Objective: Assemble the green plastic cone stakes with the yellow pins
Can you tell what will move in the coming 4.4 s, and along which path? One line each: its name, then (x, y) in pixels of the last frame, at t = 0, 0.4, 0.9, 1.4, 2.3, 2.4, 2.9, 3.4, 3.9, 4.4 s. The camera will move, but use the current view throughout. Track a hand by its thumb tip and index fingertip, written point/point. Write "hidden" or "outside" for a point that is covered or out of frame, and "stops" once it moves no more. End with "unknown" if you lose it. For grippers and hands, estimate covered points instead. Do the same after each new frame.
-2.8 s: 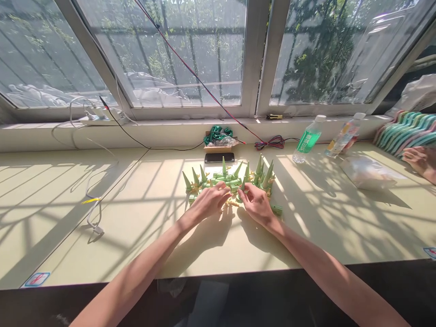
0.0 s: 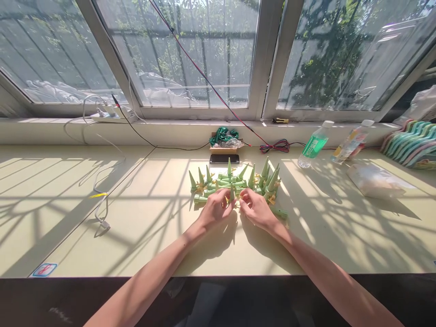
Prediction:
yellow plastic pin: (238, 202) (241, 196) (244, 194) (241, 196) (239, 197) (239, 197) (238, 198) stops
left hand: (234, 201)/(231, 203) (235, 196)/(232, 201) (237, 193)/(233, 199) (237, 192)/(232, 198) (236, 194)/(231, 199) (236, 194)/(231, 199) (236, 195)/(231, 198) stops
right hand: (240, 200)/(240, 199) (242, 195)/(243, 197) (246, 191)/(246, 193) (244, 194)/(245, 196) (241, 196)/(242, 199) (241, 196)/(242, 199) (240, 196)/(242, 199) stops

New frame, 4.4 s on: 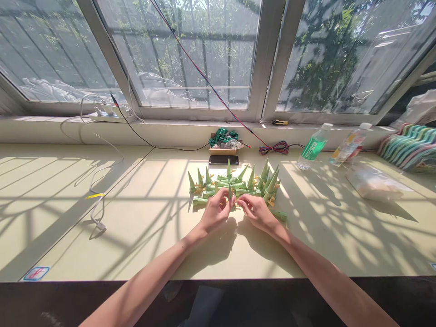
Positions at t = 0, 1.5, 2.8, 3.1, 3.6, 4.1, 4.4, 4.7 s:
right hand: (239, 201)/(240, 209) (239, 199)/(247, 210) (238, 202)/(243, 213) (238, 201)/(244, 212) (239, 200)/(238, 204) (241, 198)/(241, 202) (240, 197)/(241, 202) (239, 199)/(238, 198)

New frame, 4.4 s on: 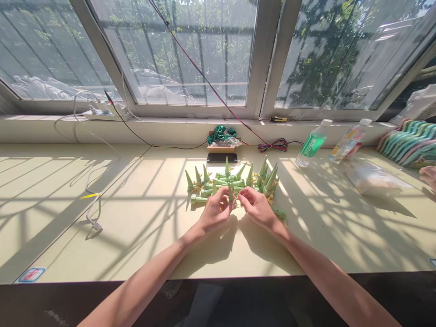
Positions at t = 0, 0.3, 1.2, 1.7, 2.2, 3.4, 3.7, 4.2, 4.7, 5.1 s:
green plastic cone stake: (230, 194) (227, 190) (230, 194) (233, 198) (227, 192) (229, 192) (232, 196) (235, 194) (238, 202) (238, 202)
left hand: (237, 203)/(235, 198) (236, 197)/(230, 194) (237, 201)/(233, 197) (237, 207)/(237, 203) (237, 196)/(231, 196) (235, 199)/(233, 196) (233, 202)/(235, 199) (230, 191)/(231, 206) (239, 200)/(233, 209) (242, 203)/(236, 206)
right hand: (238, 196)/(239, 200) (237, 198)/(236, 196) (239, 193)/(246, 205) (240, 194)/(249, 206) (237, 198)/(234, 197) (239, 195)/(243, 205) (240, 194)/(246, 206) (245, 190)/(248, 201) (243, 192)/(250, 203) (245, 191)/(251, 203)

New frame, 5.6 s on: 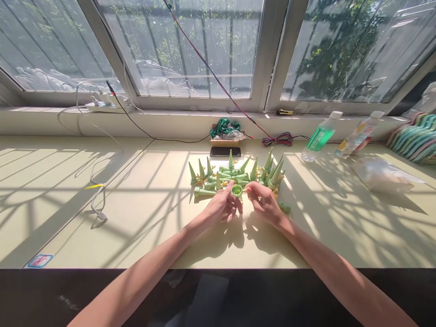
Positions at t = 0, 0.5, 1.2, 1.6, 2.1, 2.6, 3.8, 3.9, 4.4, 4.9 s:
left hand: (233, 182)/(240, 213) (244, 191)/(243, 204) (240, 189)/(238, 195) (243, 190)/(242, 210) (247, 195)/(242, 199) (233, 183)/(245, 213) (232, 182)/(235, 205) (234, 182)/(237, 209) (241, 188)/(241, 207) (247, 198)/(240, 195)

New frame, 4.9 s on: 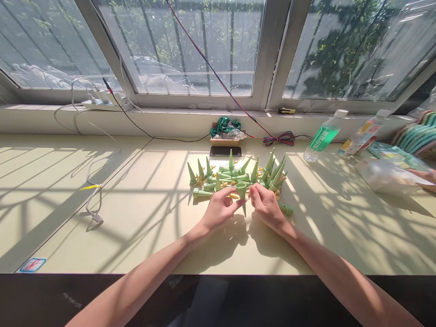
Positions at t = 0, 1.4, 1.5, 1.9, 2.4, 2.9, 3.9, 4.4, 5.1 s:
left hand: (247, 200)/(241, 197) (246, 200)/(243, 198) (244, 197)/(242, 193) (239, 187)/(245, 212) (245, 197)/(242, 209) (247, 201)/(239, 195) (248, 200)/(244, 200) (244, 198)/(240, 195) (247, 197)/(243, 201)

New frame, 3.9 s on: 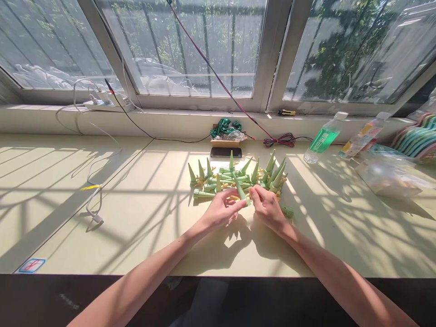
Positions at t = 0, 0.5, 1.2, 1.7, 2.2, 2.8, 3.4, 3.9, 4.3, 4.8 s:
green plastic cone stake: (242, 193) (243, 192) (246, 204) (244, 189) (240, 196) (243, 194) (241, 197) (246, 207) (243, 198) (242, 195)
left hand: (249, 201)/(245, 202) (245, 199)/(241, 196) (247, 198)/(243, 203) (245, 195)/(241, 193) (241, 187)/(244, 202) (249, 205)/(249, 195) (242, 187)/(246, 213) (249, 201)/(243, 203) (246, 203)/(247, 192) (237, 186)/(246, 213)

